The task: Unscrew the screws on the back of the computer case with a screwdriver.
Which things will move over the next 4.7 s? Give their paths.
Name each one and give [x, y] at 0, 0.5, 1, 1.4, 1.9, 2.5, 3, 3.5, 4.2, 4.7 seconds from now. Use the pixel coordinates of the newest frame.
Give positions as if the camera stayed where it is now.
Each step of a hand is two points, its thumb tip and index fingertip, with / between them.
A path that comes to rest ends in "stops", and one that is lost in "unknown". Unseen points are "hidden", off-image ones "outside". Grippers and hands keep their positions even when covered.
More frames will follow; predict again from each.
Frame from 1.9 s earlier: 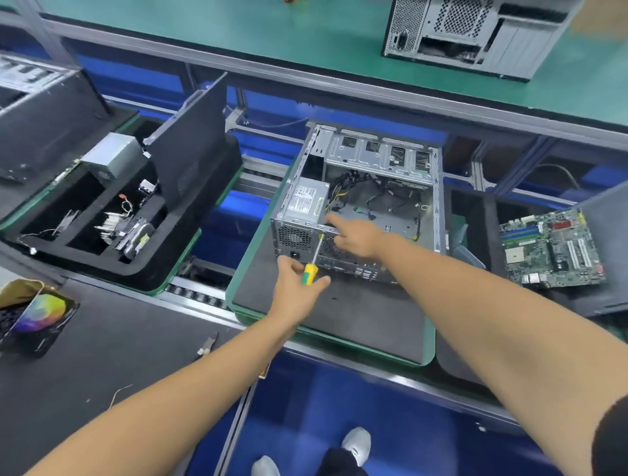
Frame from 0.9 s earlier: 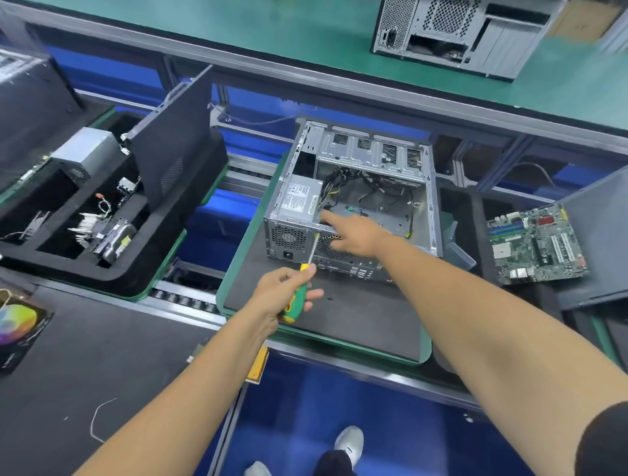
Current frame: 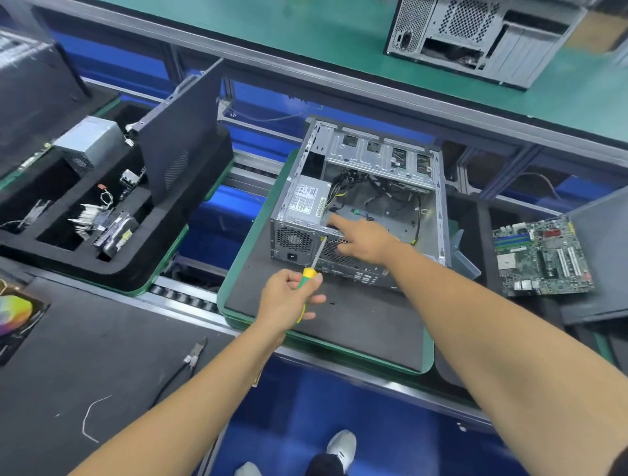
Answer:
left hand: [319, 275]/[307, 283] [309, 270]/[325, 284] [314, 273]/[309, 288] [319, 268]/[313, 282] [309, 266]/[324, 284] [303, 261]/[316, 288] [320, 270]/[311, 286] [329, 275]/[308, 283] [316, 270]/[302, 285] [332, 276]/[307, 278]

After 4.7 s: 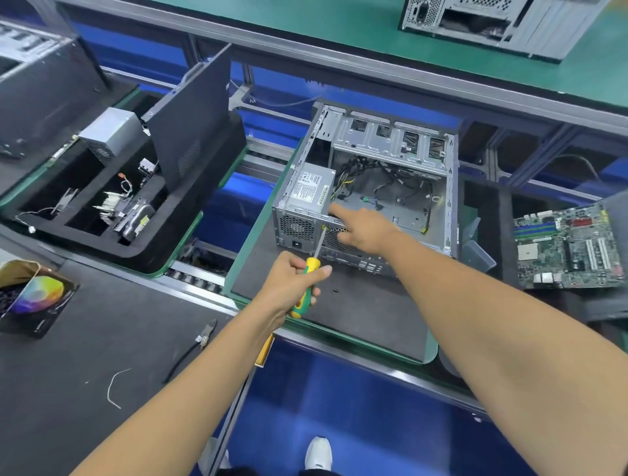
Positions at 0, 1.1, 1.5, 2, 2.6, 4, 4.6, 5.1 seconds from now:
left hand: [330, 264]/[306, 266] [333, 232]/[322, 233] [326, 227]/[327, 234] [331, 270]/[328, 273] [332, 280]/[322, 280] [314, 271]/[312, 278] stops

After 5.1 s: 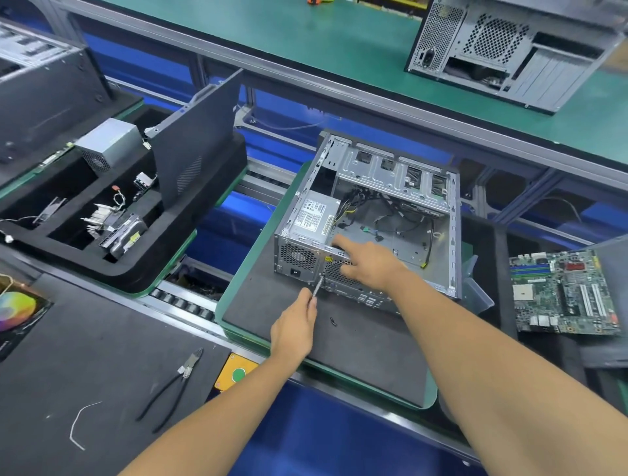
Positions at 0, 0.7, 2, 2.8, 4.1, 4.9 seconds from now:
green and yellow screwdriver: [313, 297] [306, 318] [304, 317] [309, 318] [304, 318] [313, 323]
left hand: [313, 298]/[307, 310] [317, 295]/[318, 306] [321, 312]/[299, 313] [317, 310]/[305, 323] [315, 312]/[301, 323] [309, 307]/[325, 326]

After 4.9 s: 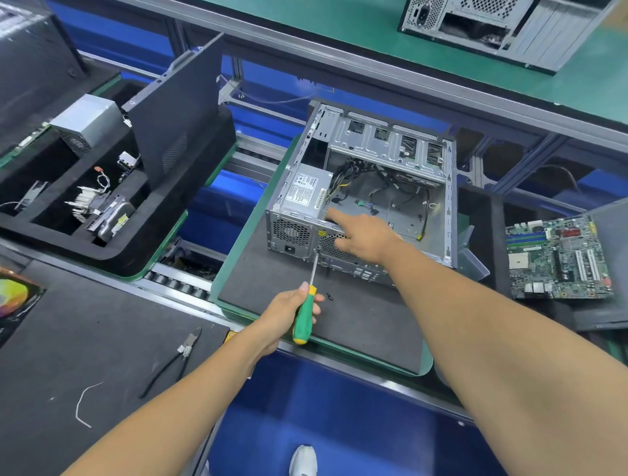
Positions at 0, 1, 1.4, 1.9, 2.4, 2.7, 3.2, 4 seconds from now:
left hand: [305, 283]/[321, 301] [312, 287]/[298, 298] [301, 276]/[304, 294] [302, 281]/[319, 298] [311, 283]/[304, 296] [303, 279]/[310, 293] [298, 281]/[306, 296] [317, 253]/[315, 261]

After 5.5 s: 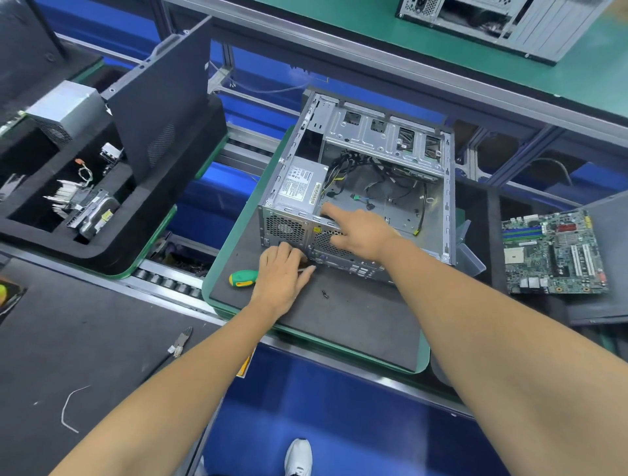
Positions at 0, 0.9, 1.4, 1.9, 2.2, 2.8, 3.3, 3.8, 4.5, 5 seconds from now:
green and yellow screwdriver: [257, 277] [257, 277] [257, 277] [257, 277] [257, 277] [267, 273] [318, 290] [336, 285] [338, 282] [342, 312]
left hand: [310, 265]/[299, 261] [313, 267]/[296, 260] [307, 271]/[298, 264] [301, 264]/[304, 259] [318, 267]/[310, 267] [295, 281]/[290, 270] [325, 284]/[326, 281] [340, 280]/[349, 265] [339, 278]/[347, 265] [352, 282]/[347, 285]

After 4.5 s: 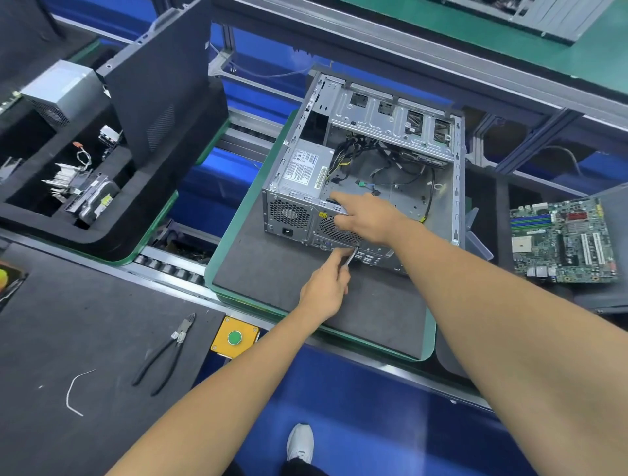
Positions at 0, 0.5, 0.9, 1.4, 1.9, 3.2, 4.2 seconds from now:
green and yellow screwdriver: [344, 267] [348, 297] [351, 295] [345, 292] [345, 293] [344, 295] [340, 291]
left hand: [344, 264]/[352, 251] [358, 269]/[352, 271] [364, 293]/[355, 278] [359, 286]/[340, 294] [360, 286]/[344, 288] [351, 282]/[341, 296] [351, 281]/[343, 290]

